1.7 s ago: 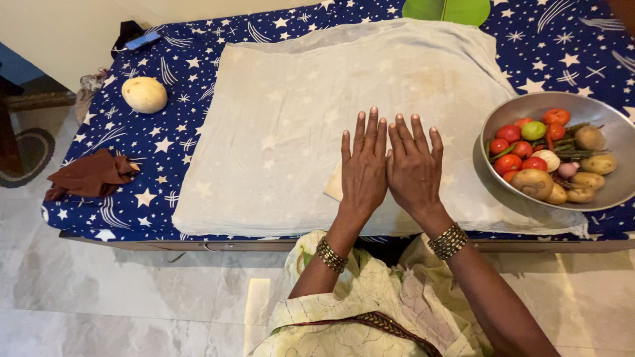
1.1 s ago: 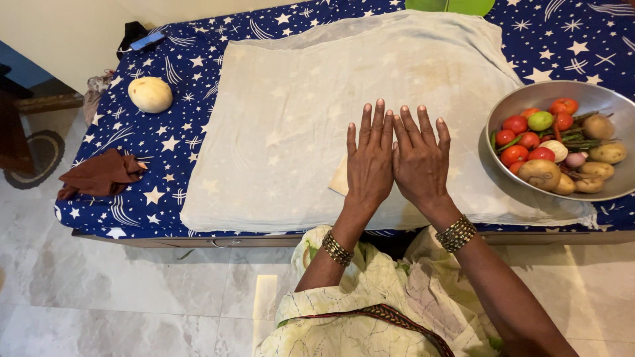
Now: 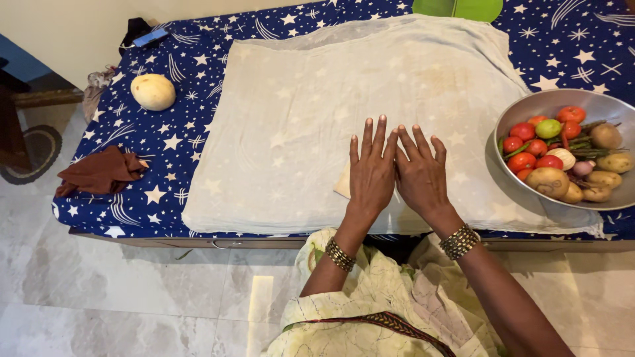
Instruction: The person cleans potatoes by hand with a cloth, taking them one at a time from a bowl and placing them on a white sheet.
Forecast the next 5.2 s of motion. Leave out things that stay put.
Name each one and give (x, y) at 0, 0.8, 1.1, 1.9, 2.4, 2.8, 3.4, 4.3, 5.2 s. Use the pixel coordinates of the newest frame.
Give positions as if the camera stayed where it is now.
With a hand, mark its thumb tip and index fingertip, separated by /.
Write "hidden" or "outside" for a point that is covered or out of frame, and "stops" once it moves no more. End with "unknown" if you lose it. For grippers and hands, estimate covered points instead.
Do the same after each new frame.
small folded white cloth: (353, 181) (353, 181) (353, 181) (462, 172) (458, 173) (452, 175) (457, 161) (413, 166) (438, 157)
large yellow-brown potato: (548, 182) (548, 182) (548, 182) (548, 182) (548, 182) (531, 164) (504, 135) hidden (410, 171)
left hand: (389, 159)/(395, 128) (352, 144)/(343, 107) (206, 140)/(160, 95) (220, 159)/(179, 133) outside (590, 199)/(597, 186) (520, 133)/(495, 117) (420, 186)/(419, 168) (403, 165)/(412, 166)
right hand: (398, 163)/(393, 139) (393, 194)/(376, 176) (387, 202)/(383, 197) (456, 165)/(459, 159) (449, 175)/(454, 169) (439, 180)/(444, 176) (465, 158)/(464, 156) (414, 189)/(405, 162) (430, 165)/(433, 148)

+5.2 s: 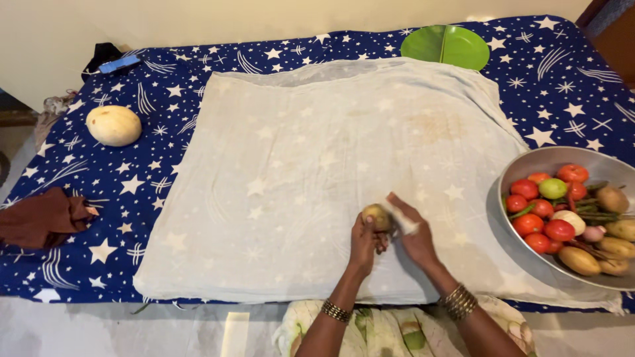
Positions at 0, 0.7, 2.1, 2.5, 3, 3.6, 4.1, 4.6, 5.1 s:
small folded white cloth: (401, 219) (393, 201) (340, 193) (388, 185) (367, 200) (373, 201) (378, 200) (373, 206) (365, 203)
large yellow-brown potato: (375, 217) (350, 191) hidden (378, 205) (327, 187) (333, 188) (335, 189) (349, 194) (351, 193)
left hand: (367, 216)/(377, 215) (337, 189)/(349, 184) (339, 195)/(344, 182) (377, 208)/(382, 194) (311, 187)/(321, 175) (346, 191)/(330, 175) (345, 191)/(334, 176) (364, 201)/(354, 180) (366, 196)/(353, 178)
right hand: (394, 217)/(396, 198) (397, 201)/(391, 188) (341, 213)/(333, 190) (386, 185)/(380, 172) (376, 196)/(369, 192) (387, 193)/(380, 192) (388, 197)/(385, 192) (370, 203)/(372, 192) (369, 198)/(368, 194)

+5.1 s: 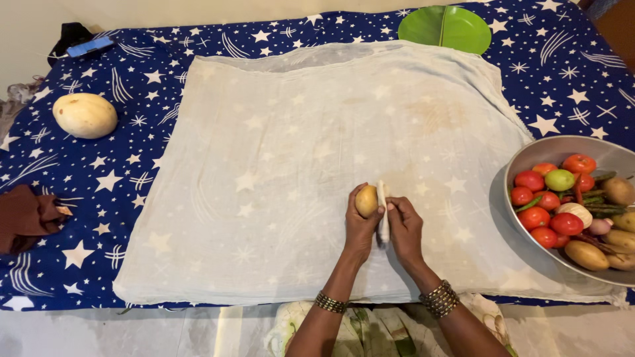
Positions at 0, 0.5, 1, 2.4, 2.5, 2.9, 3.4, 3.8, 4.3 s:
small folded white cloth: (382, 211) (395, 205) (396, 206) (373, 209) (371, 213) (399, 193) (397, 203) (401, 197) (386, 201)
left hand: (385, 205)/(368, 184) (365, 199)/(366, 182) (375, 200)/(363, 185) (358, 199)/(367, 187) (342, 194)/(355, 182) (374, 202)/(371, 184) (368, 199)/(362, 189) (367, 195)/(365, 185) (364, 198)/(353, 184)
right hand: (387, 206)/(385, 201) (393, 205)/(397, 205) (401, 206)/(402, 188) (385, 213)/(372, 206) (391, 215)/(373, 211) (416, 206)/(400, 185) (412, 209)/(397, 191) (408, 206)/(395, 187) (403, 210)/(384, 194)

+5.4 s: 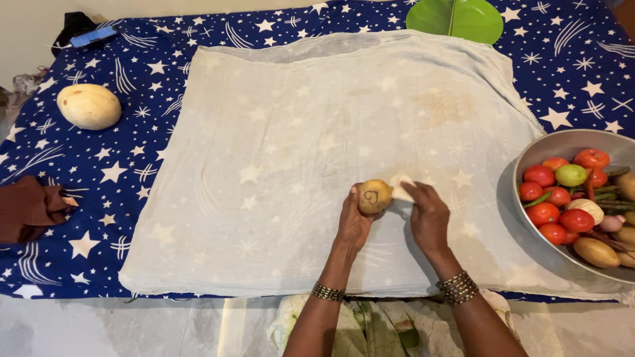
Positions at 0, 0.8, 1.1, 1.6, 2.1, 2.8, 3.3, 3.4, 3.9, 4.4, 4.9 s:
small folded white cloth: (403, 189) (401, 193) (408, 184) (385, 198) (388, 194) (397, 189) (376, 201) (377, 200) (399, 205) (404, 186) (386, 200)
large yellow-brown potato: (374, 196) (383, 194) (382, 190) (367, 195) (377, 196) (380, 194) (388, 188) (388, 187) (381, 189) (387, 194) (359, 187)
left hand: (350, 187)/(370, 187) (386, 202)/(384, 182) (382, 197)/(382, 179) (348, 187)/(373, 188) (385, 205)/(382, 180) (389, 209)/(378, 178) (384, 200)/(382, 180) (386, 205)/(382, 180) (383, 197)/(372, 182) (386, 196)/(383, 181) (346, 183)/(353, 176)
right hand: (419, 201)/(403, 180) (414, 203)/(402, 181) (424, 201)/(412, 177) (405, 209)/(383, 194) (409, 206)/(391, 188) (414, 204)/(398, 183) (391, 211)/(378, 197) (389, 211)/(377, 196) (409, 205)/(400, 183) (418, 201)/(407, 180) (404, 206)/(390, 193)

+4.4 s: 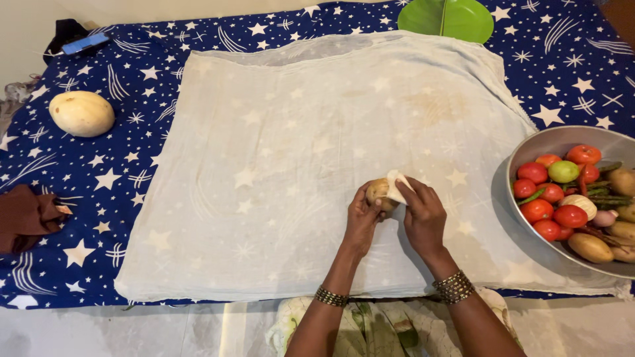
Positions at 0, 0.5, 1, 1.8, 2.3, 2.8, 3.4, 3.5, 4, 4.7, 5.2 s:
small folded white cloth: (397, 186) (380, 201) (395, 189) (396, 190) (410, 184) (384, 202) (393, 193) (386, 202) (399, 185) (405, 187) (386, 201)
large yellow-brown potato: (381, 194) (353, 188) (379, 197) (376, 194) (376, 195) (360, 190) (373, 196) (362, 192) (390, 205) (392, 207) (359, 188)
left hand: (380, 197)/(377, 182) (340, 185)/(347, 177) (380, 199)/(377, 187) (371, 201)/(374, 181) (370, 198)/(372, 180) (354, 192)/(358, 176) (369, 198)/(371, 182) (358, 194)/(360, 179) (387, 208)/(387, 189) (387, 208)/(389, 191) (356, 191)/(360, 179)
right hand: (411, 201)/(399, 180) (398, 206)/(384, 194) (409, 204)/(397, 182) (408, 206)/(394, 184) (423, 200)/(408, 177) (401, 211)/(386, 191) (403, 206)/(390, 186) (400, 210)/(386, 190) (412, 201)/(400, 177) (416, 201)/(402, 180) (402, 208)/(388, 190)

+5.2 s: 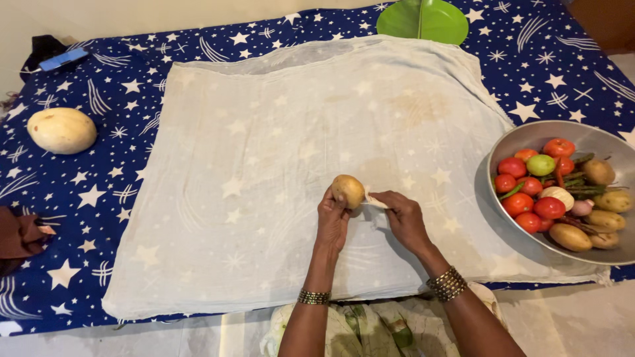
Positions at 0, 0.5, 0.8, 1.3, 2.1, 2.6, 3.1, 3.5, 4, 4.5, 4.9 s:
small folded white cloth: (374, 202) (386, 194) (374, 210) (388, 200) (385, 199) (390, 190) (363, 204) (373, 195) (377, 193) (362, 204) (386, 208)
large yellow-brown potato: (347, 191) (373, 205) (345, 192) (370, 201) (367, 200) (370, 202) (347, 190) (365, 202) (360, 200) (364, 196) (369, 200)
left hand: (344, 194)/(348, 182) (370, 206)/(371, 192) (341, 192)/(343, 185) (368, 204)/(366, 189) (365, 201)/(364, 187) (368, 200)/(366, 188) (354, 193)/(341, 178) (380, 213)/(366, 188) (368, 210)/(355, 186) (373, 218)/(366, 195) (379, 209)/(362, 186)
right hand: (390, 208)/(375, 191) (394, 205)/(381, 188) (389, 211)/(373, 196) (391, 205)/(383, 196) (391, 204)/(381, 190) (399, 201)/(386, 180) (382, 211)/(367, 194) (391, 208)/(375, 191) (394, 201)/(376, 192) (375, 216)/(361, 206) (392, 200)/(384, 187)

